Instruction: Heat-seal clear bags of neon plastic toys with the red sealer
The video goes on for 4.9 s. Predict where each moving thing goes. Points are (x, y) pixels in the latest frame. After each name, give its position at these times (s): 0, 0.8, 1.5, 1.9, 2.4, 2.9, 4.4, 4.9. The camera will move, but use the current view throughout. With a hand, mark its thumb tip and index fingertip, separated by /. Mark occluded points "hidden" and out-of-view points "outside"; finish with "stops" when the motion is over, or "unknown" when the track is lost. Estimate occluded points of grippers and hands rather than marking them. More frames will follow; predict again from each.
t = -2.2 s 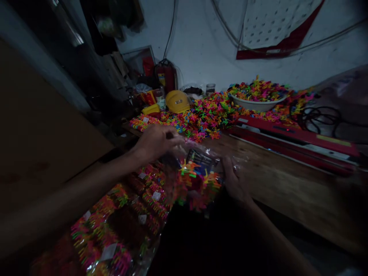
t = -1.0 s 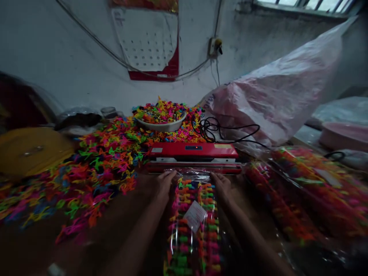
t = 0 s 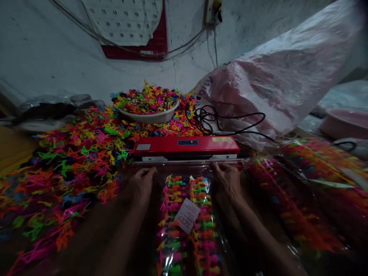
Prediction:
clear bag of neon toys with white label: (187, 222) (191, 215) (193, 215) (191, 216) (187, 210) (188, 212) (192, 229) (191, 229)
right hand: (214, 163)/(214, 171) (218, 165)/(219, 172) (181, 158)/(190, 163) (184, 160)/(189, 167) (193, 165)/(187, 160) (191, 163)/(186, 162) (184, 161)/(185, 166) (215, 185)/(211, 180)

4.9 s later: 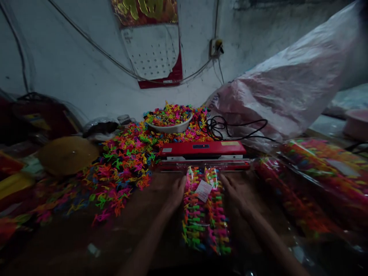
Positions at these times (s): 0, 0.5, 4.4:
clear bag of neon toys with white label: (205, 209) (236, 226) hidden
left hand: (186, 176)/(189, 180) (177, 196)/(182, 201) unknown
right hand: (222, 176)/(220, 174) (232, 200)/(224, 182) outside

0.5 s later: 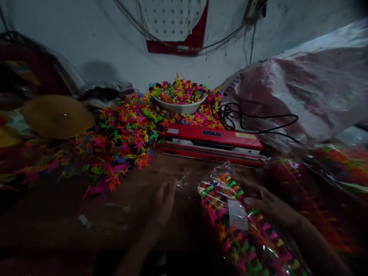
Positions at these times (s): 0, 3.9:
right hand: (246, 199)/(234, 176) outside

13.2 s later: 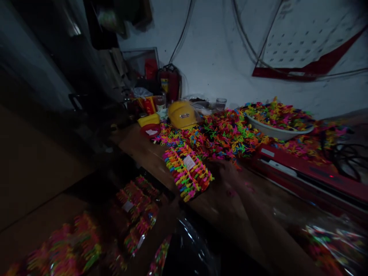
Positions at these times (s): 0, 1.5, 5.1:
clear plastic bag: (193, 242) (180, 158) (248, 214)
bundle of neon plastic toys with label: (188, 171) (187, 171) (252, 249)
left hand: (177, 205)/(180, 191) (156, 132)/(156, 137) (217, 210)/(219, 212)
right hand: (222, 166)/(215, 160) (183, 125)/(183, 128) (282, 216)/(263, 215)

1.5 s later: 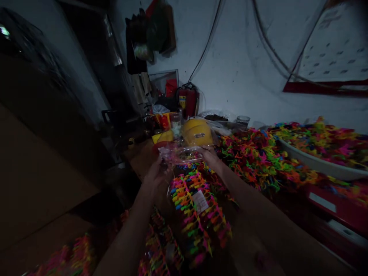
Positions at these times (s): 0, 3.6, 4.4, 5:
clear plastic bag: (191, 192) outside outside outside
bundle of neon plastic toys with label: (198, 211) outside outside outside
left hand: (166, 157)/(166, 162) outside outside (250, 275)/(245, 270)
right hand: (196, 149)/(196, 154) outside outside outside

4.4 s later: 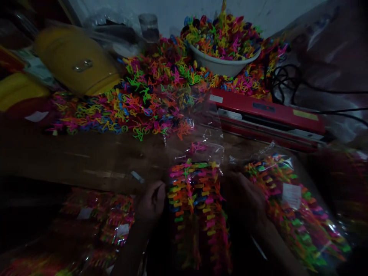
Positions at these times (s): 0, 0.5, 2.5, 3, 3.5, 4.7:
clear plastic bag: (197, 188) (197, 190) (191, 169) (188, 175) (192, 181) (193, 187)
bundle of neon plastic toys with label: (198, 215) (199, 214) (192, 190) (193, 206) (198, 210) (196, 217)
left hand: (162, 187)/(163, 186) (170, 180)/(171, 177) (164, 179)/(164, 182) (166, 185)/(160, 178) unknown
right hand: (226, 183)/(222, 179) (226, 181)/(220, 178) (227, 183)/(227, 176) (222, 182)/(219, 180) (224, 188)/(222, 191) (222, 182)/(221, 185)

